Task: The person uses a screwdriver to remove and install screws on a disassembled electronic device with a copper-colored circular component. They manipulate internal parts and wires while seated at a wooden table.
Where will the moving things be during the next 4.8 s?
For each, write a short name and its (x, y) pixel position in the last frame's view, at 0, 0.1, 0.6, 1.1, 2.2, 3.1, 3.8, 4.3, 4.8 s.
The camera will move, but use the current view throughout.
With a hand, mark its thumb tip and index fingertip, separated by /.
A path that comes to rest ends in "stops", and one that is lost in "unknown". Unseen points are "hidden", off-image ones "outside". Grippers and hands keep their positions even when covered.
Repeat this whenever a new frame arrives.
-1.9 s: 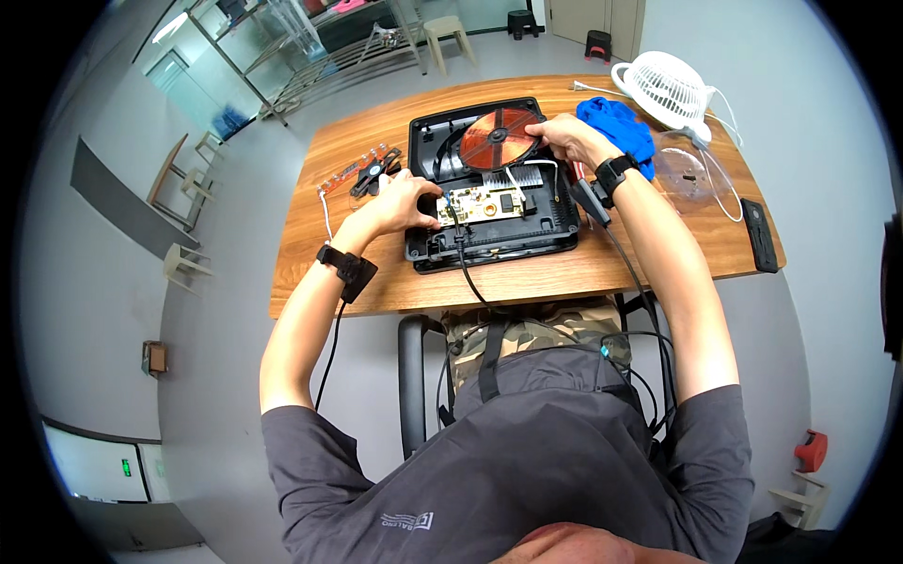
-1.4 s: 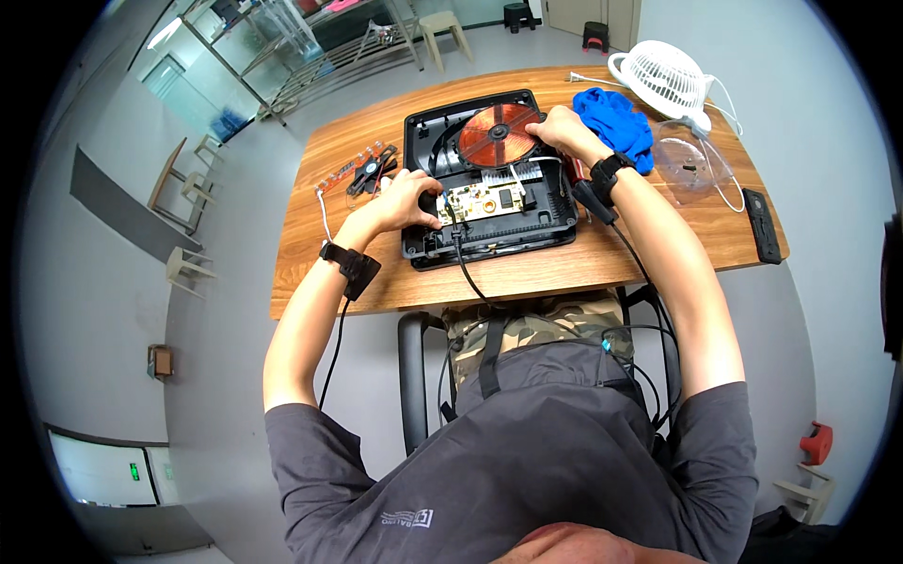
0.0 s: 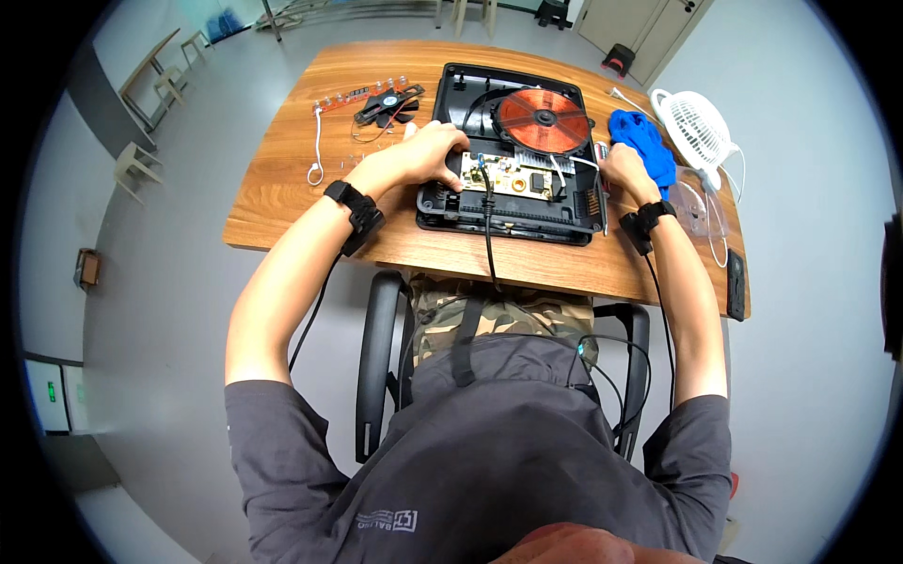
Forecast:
red and white screwdriver: (602, 172) (606, 176) (652, 114) (592, 100) (596, 168) (590, 185) stops
left hand: (457, 191)/(463, 152) (460, 192)/(465, 150) (463, 188)/(469, 149) (458, 187)/(466, 150) (463, 191)/(469, 151) (460, 183)/(467, 146) (459, 181)/(464, 152) (459, 180)/(464, 152) (462, 167)/(465, 151)
right hand: (594, 157)/(611, 163) (595, 156)/(616, 164) (660, 79)/(670, 96) (600, 60)/(617, 72) (559, 141)/(585, 155) (557, 170)/(572, 168) stops

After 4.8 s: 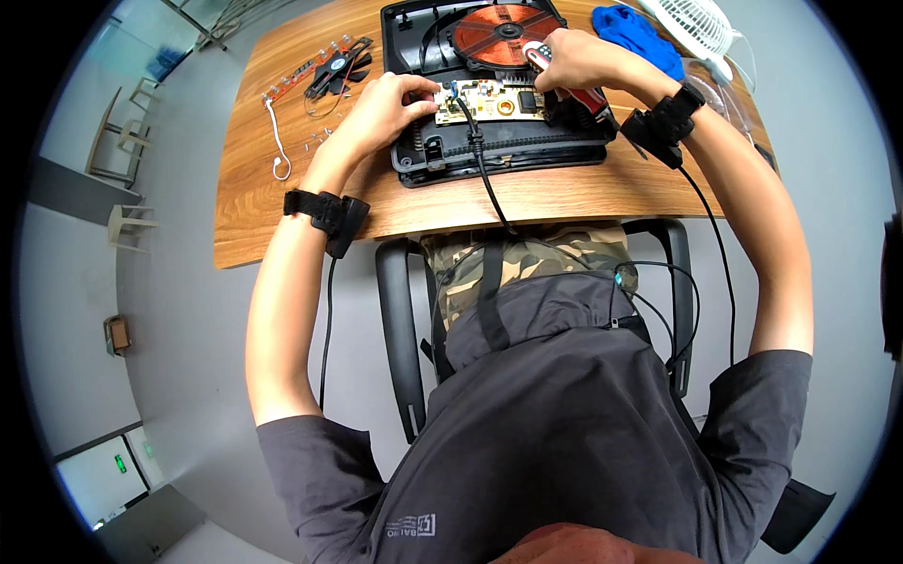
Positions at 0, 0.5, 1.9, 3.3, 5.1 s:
red and white screwdriver: (587, 99) (581, 98) (463, 8) (408, 30) (424, 47)
left hand: (435, 107)/(434, 90) (432, 103)/(429, 91) (340, 143)/(339, 134) (416, 107)/(417, 107) (421, 111)/(424, 113)
right hand: (544, 85)/(558, 80) (537, 84)/(552, 76) outside outside (383, 14)/(411, 13)

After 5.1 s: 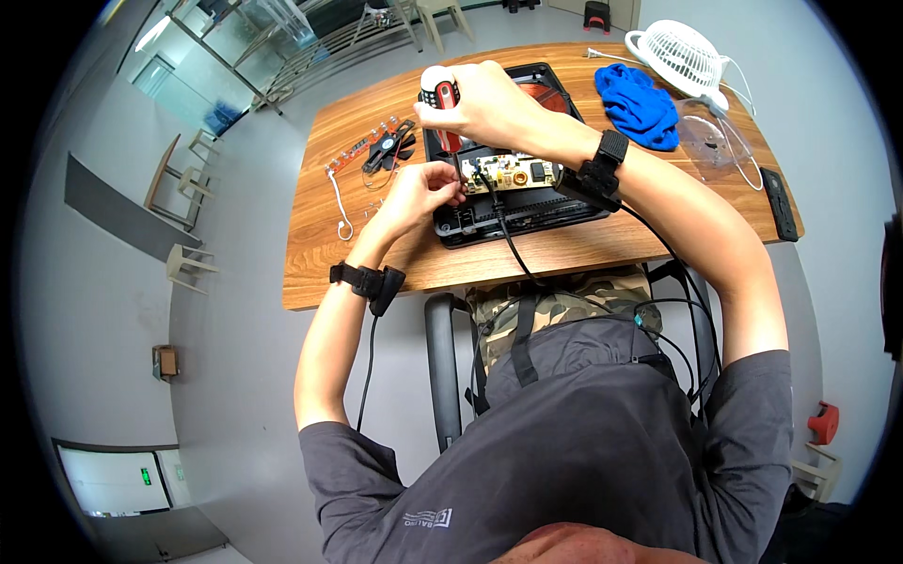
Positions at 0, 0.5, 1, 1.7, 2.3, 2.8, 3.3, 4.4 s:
left hand: (458, 185)/(461, 186) (459, 182)/(458, 183) (458, 177)/(456, 175) (463, 185)/(460, 176) (462, 184)/(460, 167) (463, 185)/(455, 180) stops
right hand: (417, 112)/(438, 107) (424, 105)/(445, 103) (425, 105)/(447, 103) (427, 111)/(450, 104) (428, 114)/(448, 108) (428, 112)/(453, 104) (433, 108)/(456, 102) (422, 149)/(437, 127)

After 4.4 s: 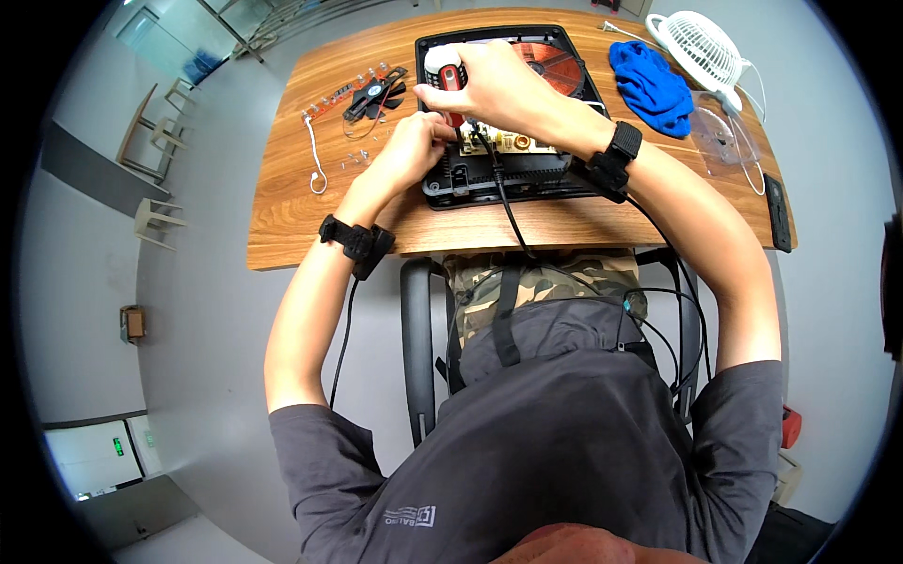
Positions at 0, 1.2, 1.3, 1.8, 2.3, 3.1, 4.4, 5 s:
red and white screwdriver: (451, 87) (453, 104) (453, 104) (450, 106) (448, 97) (460, 96) (451, 111) (452, 101)
right hand: (418, 96)/(437, 73) (417, 83)/(447, 76) (417, 84)/(446, 77) (414, 88)/(442, 76) (419, 74)/(445, 67) (432, 67)/(450, 63) (424, 85)/(448, 78) (415, 92)/(431, 52)

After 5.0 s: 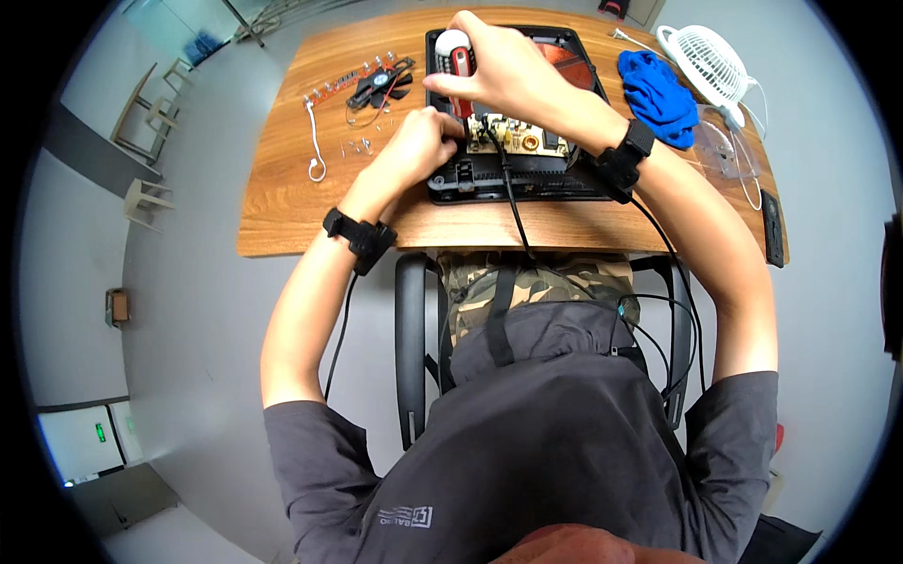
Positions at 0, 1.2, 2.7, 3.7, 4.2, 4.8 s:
red and white screwdriver: (461, 96) (472, 105) (468, 104) (469, 110) (468, 112) (462, 115)
right hand: (425, 83)/(444, 45) (451, 87)/(486, 69) (456, 88)/(459, 58) (462, 95)/(454, 69) (463, 84)/(460, 80) (443, 99)/(436, 74)

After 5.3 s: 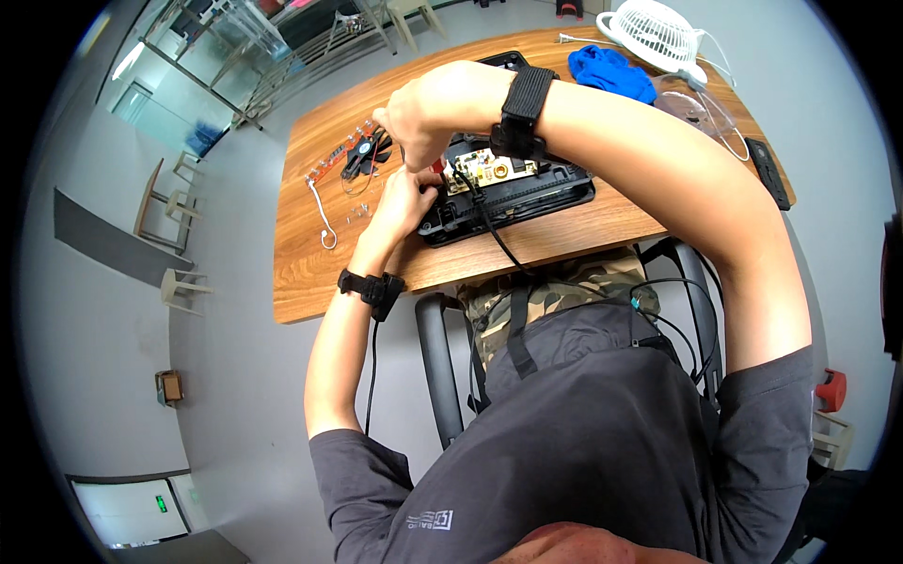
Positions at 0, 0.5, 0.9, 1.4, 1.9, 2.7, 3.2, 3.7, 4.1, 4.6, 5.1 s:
red and white screwdriver: (437, 165) (442, 156) (438, 156) (442, 162) (434, 170) (431, 168) (431, 172) (434, 167) (418, 132) (426, 127) (430, 117)
left hand: (432, 191)/(436, 181) (432, 189)/(438, 179) (433, 189)/(438, 179) (434, 187)/(439, 176) (434, 189)/(439, 178) (364, 196)/(360, 190) (374, 191)/(368, 190) (386, 176)/(381, 175) (420, 180)/(416, 175) (432, 175)/(426, 170) (435, 171)/(429, 169)
right hand: (421, 143)/(421, 135) (419, 143)/(425, 128) (424, 134)/(419, 129) (432, 148)/(420, 129) (423, 154)/(422, 140) (419, 153)/(417, 146) (415, 154)/(414, 148) (416, 156)/(419, 134) (417, 129)/(422, 107) (424, 114)/(436, 97) (433, 98)/(453, 87)

